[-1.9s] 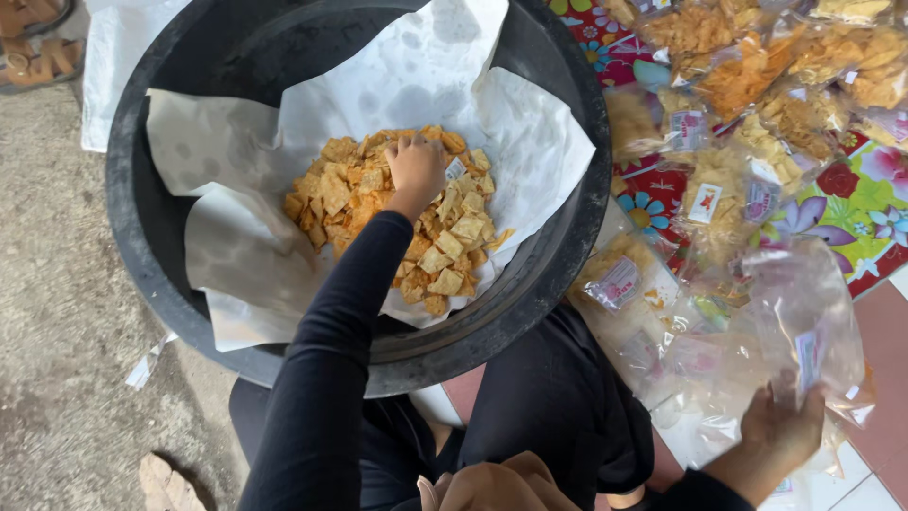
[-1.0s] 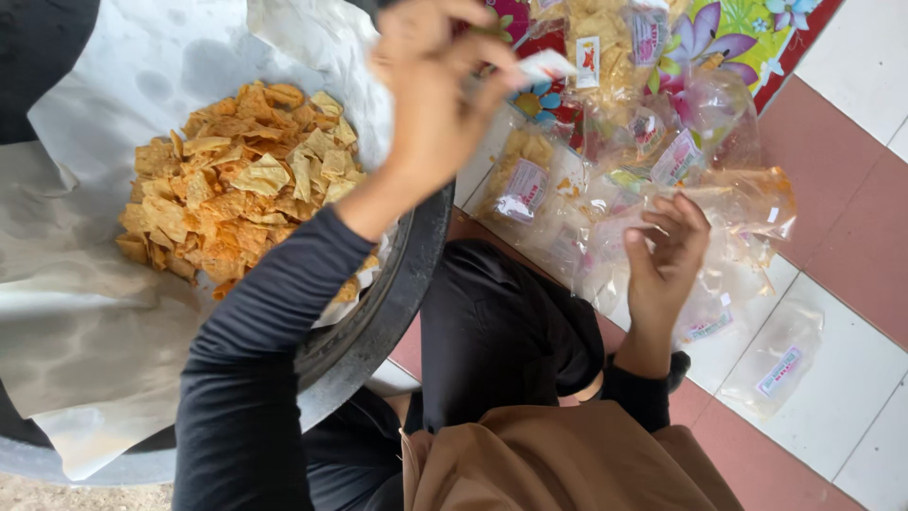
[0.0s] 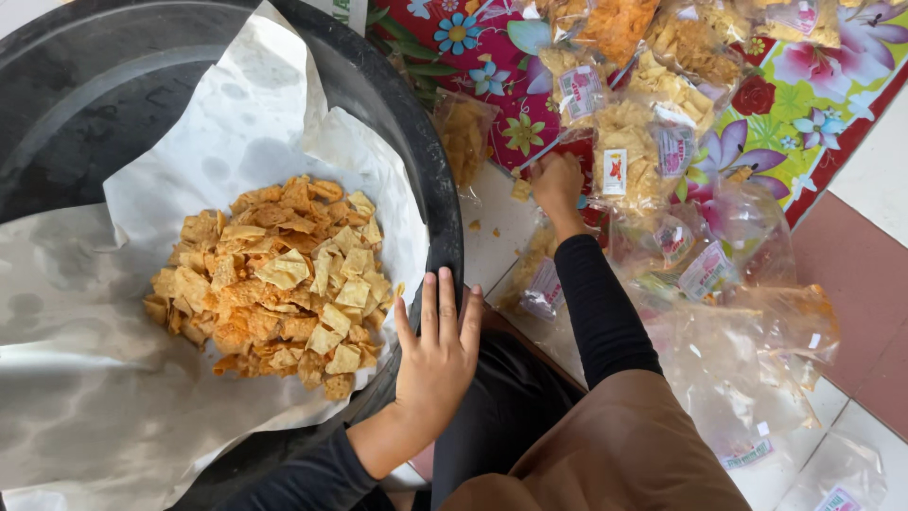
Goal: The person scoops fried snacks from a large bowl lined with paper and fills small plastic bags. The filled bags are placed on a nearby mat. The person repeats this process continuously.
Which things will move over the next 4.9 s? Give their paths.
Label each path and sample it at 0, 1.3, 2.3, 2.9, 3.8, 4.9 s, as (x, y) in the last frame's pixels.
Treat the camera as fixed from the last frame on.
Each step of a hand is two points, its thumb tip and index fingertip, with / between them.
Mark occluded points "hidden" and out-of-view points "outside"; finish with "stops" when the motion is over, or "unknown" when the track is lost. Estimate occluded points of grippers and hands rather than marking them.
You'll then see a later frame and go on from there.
clear bag of small orange chips: (619, 26) (619, 26) (616, 33) (336, 258) (357, 202) (291, 194)
left hand: (464, 331)/(471, 286) (401, 379)/(364, 331) (462, 290)/(414, 220) (172, 292)/(109, 180) (216, 245)/(223, 228) (195, 270)/(193, 260)
right hand: (527, 160)/(535, 162) (597, 53)/(640, 48) (581, 82)/(643, 59) (359, 323)/(366, 238) (412, 199)/(401, 181) (277, 175)/(275, 174)

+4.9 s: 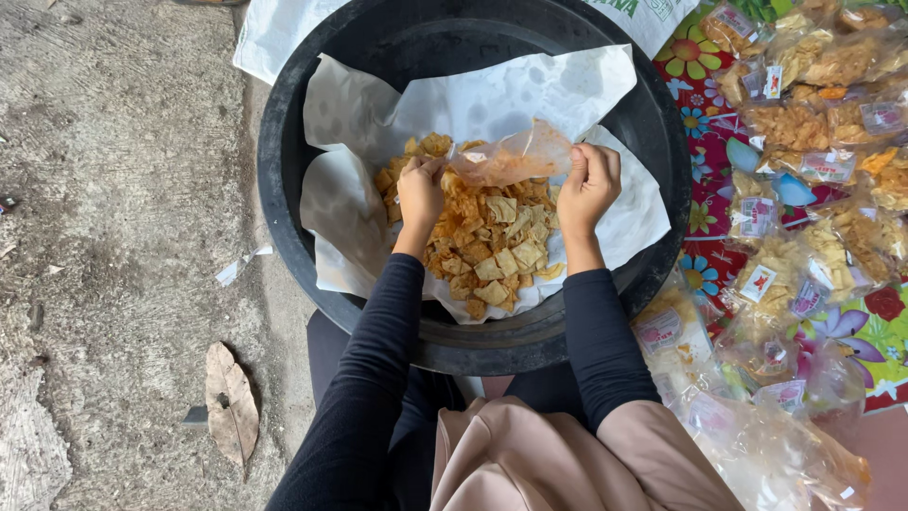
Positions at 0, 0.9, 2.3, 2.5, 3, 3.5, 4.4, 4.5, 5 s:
clear bag of small orange chips: (511, 159) (851, 346) hidden hidden (731, 476) stops
clear bag of deep orange chips: (858, 231) (858, 231) (857, 230) (854, 244) (822, 331) (844, 441) (661, 240) (607, 216) (559, 195)
clear bag of light orange chips: (802, 124) (802, 124) (782, 140) (775, 140) (755, 175) (741, 312) (685, 312) stops
left hand: (439, 168)/(443, 161) (479, 182)/(479, 157) (771, 140)/(713, 142) (754, 147)/(730, 150) (739, 192)/(731, 190) (678, 315)/(679, 307) (658, 222)/(628, 177) (592, 166)/(596, 153) (488, 160)/(496, 132)
right hand: (577, 148)/(575, 146) (811, 396)/(813, 394) (883, 190)/(850, 214) (879, 232)/(862, 251) (805, 337)/(802, 335) (818, 445)/(823, 442) (648, 268)/(676, 251) (591, 251)/(617, 228) (618, 206)/(604, 193)

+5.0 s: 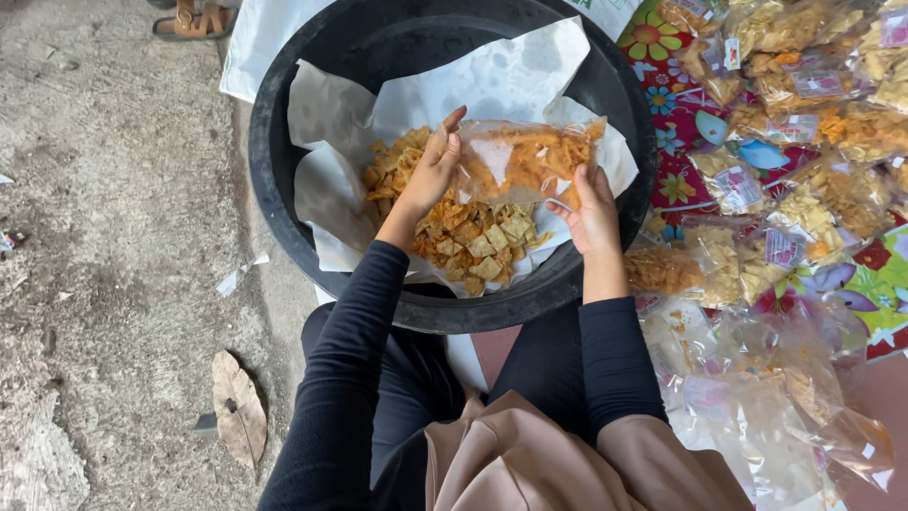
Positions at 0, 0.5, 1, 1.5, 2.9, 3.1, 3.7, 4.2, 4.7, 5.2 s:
clear bag of deep orange chips: (528, 160) (540, 156) (571, 150) (546, 194) (463, 153) (451, 141) (435, 111) (621, 136) (790, 393) (836, 352)
left hand: (458, 132)/(465, 109) (440, 153)/(447, 161) (469, 157)/(478, 142) (417, 210)/(451, 173) (406, 171)/(415, 186) (409, 169)/(418, 182) (411, 176)/(421, 181) (448, 166)/(427, 157) (654, 234)/(656, 198) (661, 222)/(668, 188)
right hand: (586, 168)/(574, 160) (604, 159)/(593, 146) (631, 179)/(622, 158) (533, 240)/(542, 215) (499, 120)/(504, 115) (475, 99)/(484, 93) (469, 69)/(468, 58) (683, 189)/(694, 184) (816, 448)/(842, 463) (781, 195)/(794, 190)

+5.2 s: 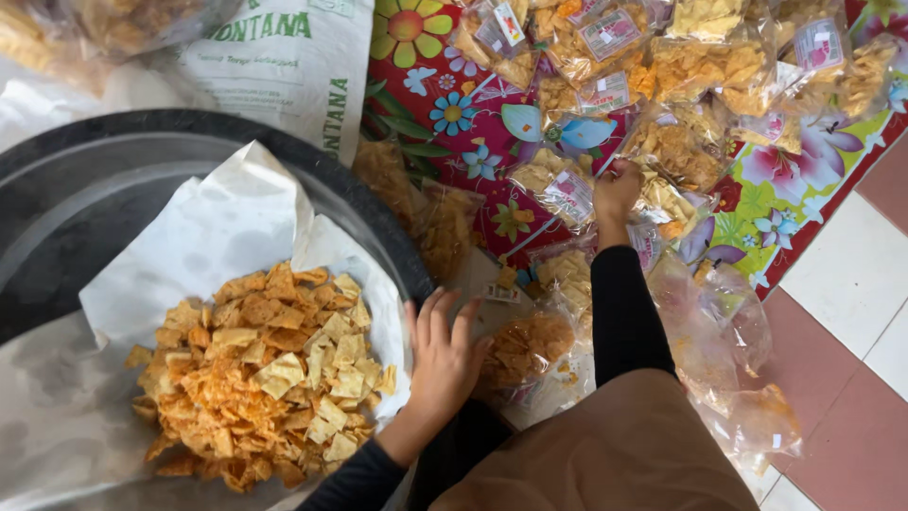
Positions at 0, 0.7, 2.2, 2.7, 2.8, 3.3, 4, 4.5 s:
clear bag of light orange chips: (525, 349) (525, 349) (552, 322) (458, 452) outside outside (57, 476) (82, 445)
left hand: (484, 339)/(472, 300) (468, 347)/(481, 326) (397, 462)/(367, 442) (428, 472)/(414, 469) (435, 479)/(422, 467) outside/(171, 441) (126, 475)/(71, 448) (155, 434)/(106, 405)
right hand: (610, 167)/(619, 156) (505, 236)/(506, 231) (573, 309)/(574, 310) (522, 391)/(521, 385) (457, 434)/(457, 422) (280, 468)/(285, 446) (305, 351)/(299, 339) (299, 355)/(270, 322)

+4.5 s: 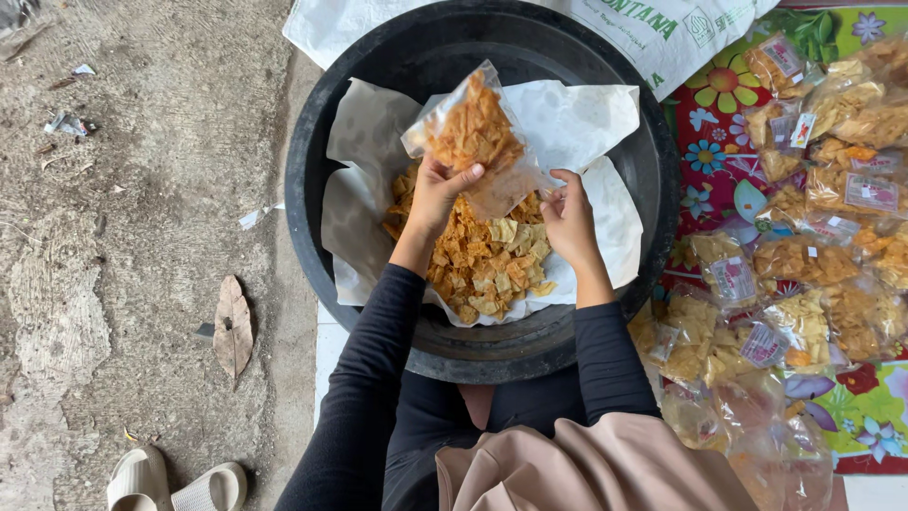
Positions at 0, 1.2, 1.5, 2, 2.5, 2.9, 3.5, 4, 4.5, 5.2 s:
clear bag of light orange chips: (475, 139) (502, 168) (511, 159) (712, 166) (709, 495) (747, 465) stops
pink paper label: hidden hidden (493, 201) (483, 199) (483, 189) (714, 374) (683, 429) stops
bag of orange chips with white sticker: (804, 260) (804, 260) (804, 260) (804, 260) (804, 260) (804, 260) (804, 260) (804, 260) (820, 240) (446, 181)
left hand: (479, 168)/(463, 137) (474, 159)/(476, 154) (480, 151)/(482, 134) (484, 199)/(464, 169) (485, 197)/(479, 202) (673, 375)/(691, 373) (682, 262)/(705, 240) (670, 264)/(688, 248) (693, 258)/(707, 236) (435, 195)/(447, 179)
right hand: (544, 203)/(553, 172) (530, 195)/(533, 190) (526, 195)/(529, 191) (647, 243)/(644, 242) (699, 504)/(694, 509) (721, 415)/(707, 400) (793, 364)/(793, 363) (862, 282)/(878, 292) (825, 261)/(834, 260) (563, 239)/(556, 233)

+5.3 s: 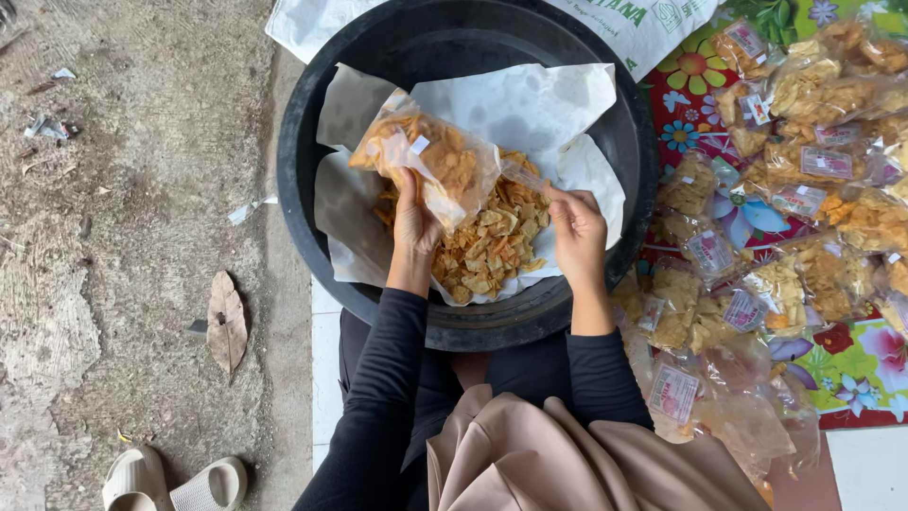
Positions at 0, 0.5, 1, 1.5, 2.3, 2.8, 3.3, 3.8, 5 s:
bag of orange chips with white sticker: (426, 160) (560, 244) (640, 277) (458, 125) (452, 120) (614, 175) (703, 463) (674, 433) hidden
bag of chips with pink label: (817, 163) (817, 163) (817, 163) (817, 163) (817, 163) (817, 163) (817, 163) (817, 163) (772, 224)
left hand: (403, 172)/(426, 155) (474, 221)/(555, 214) (515, 242)/(592, 226) (467, 142)/(446, 113) (454, 150)/(429, 81) (479, 166)/(448, 132) (567, 239)/(553, 208) (641, 236)/(651, 193) (621, 250)/(641, 218)
right hand: (551, 203)/(546, 190) (771, 297)/(773, 229) unknown

